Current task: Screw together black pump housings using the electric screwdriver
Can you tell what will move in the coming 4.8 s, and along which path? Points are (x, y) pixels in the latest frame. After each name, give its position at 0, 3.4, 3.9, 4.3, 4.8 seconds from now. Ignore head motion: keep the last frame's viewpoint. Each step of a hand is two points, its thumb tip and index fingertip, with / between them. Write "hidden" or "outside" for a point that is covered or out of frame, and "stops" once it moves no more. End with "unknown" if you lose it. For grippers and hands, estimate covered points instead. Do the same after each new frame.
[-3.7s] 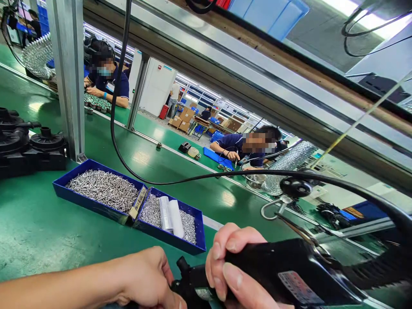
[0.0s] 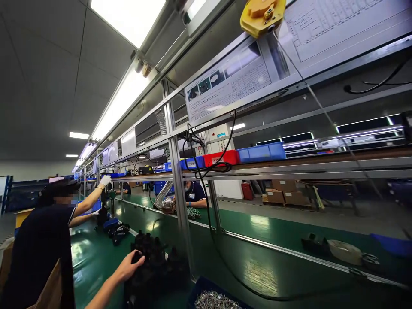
black pump housing: (145, 262) outside stops
left hand: (150, 251)/(145, 255) outside (230, 308)/(223, 302) outside unknown

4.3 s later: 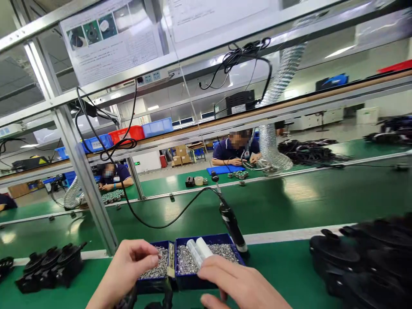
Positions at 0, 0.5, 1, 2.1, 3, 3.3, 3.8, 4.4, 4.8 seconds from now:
small bunch of silver screws: (159, 255) (219, 271) (225, 299) hidden hidden hidden hidden hidden hidden
left hand: (162, 257)/(158, 259) (228, 278)/(219, 280) (228, 301)/outside outside/(230, 292) outside outside outside outside outside

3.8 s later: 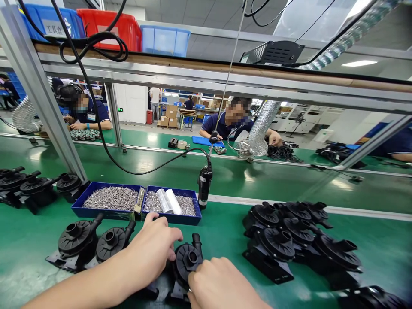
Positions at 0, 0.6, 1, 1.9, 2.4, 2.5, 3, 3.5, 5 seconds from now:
left hand: (163, 253)/(178, 251) (170, 261)/(181, 254) (169, 245)/(177, 237) (139, 209)/(141, 213) (119, 205)/(126, 203) (119, 202)/(124, 204) (118, 203)/(122, 209) (119, 203)/(125, 207) (150, 227)/(158, 205)
right hand: (191, 284)/(201, 297) (199, 285)/(210, 291) (200, 269)/(201, 275) (164, 288)/(176, 270) (180, 265)/(175, 264) (184, 262)/(178, 260) (186, 278)/(187, 273) (192, 276)/(184, 277) (171, 262)/(165, 265)

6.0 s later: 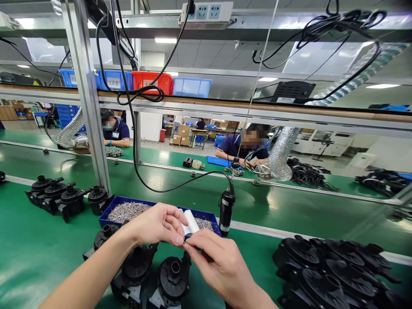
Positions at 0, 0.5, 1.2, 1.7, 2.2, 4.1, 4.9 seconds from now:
left hand: (185, 249)/(185, 227) (154, 213)/(154, 212) (146, 220)/(151, 218) (150, 211)/(148, 210) (148, 210)/(152, 212) (156, 262)/(171, 258) (183, 242)/(182, 228)
right hand: (188, 243)/(183, 247) (182, 265)/(179, 272) (216, 278)/(206, 279) (202, 247)/(195, 257) (174, 300)/(172, 308) unknown

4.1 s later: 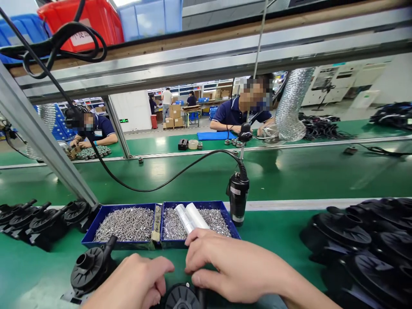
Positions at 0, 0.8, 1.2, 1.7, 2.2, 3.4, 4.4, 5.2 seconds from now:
small bunch of silver screws: hidden (173, 279) (165, 267) hidden hidden hidden hidden hidden
left hand: (151, 300)/(172, 285) (180, 276)/(177, 248) (176, 252)/(158, 227) (108, 274)/(120, 255) (98, 292)/(116, 272) (126, 245)/(125, 232) (129, 228)/(126, 228) (110, 214)/(119, 210)

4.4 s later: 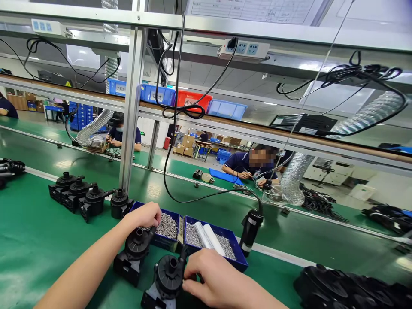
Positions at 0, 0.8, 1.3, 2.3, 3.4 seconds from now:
left hand: (157, 225)/(157, 225) (176, 205)/(168, 206) (174, 204)/(167, 204) (173, 208)/(167, 206) (173, 209)/(167, 208)
right hand: (189, 290)/(187, 290) (169, 206)/(169, 210) (171, 203)/(167, 203) (168, 299)/(167, 299) (168, 296)/(157, 283)

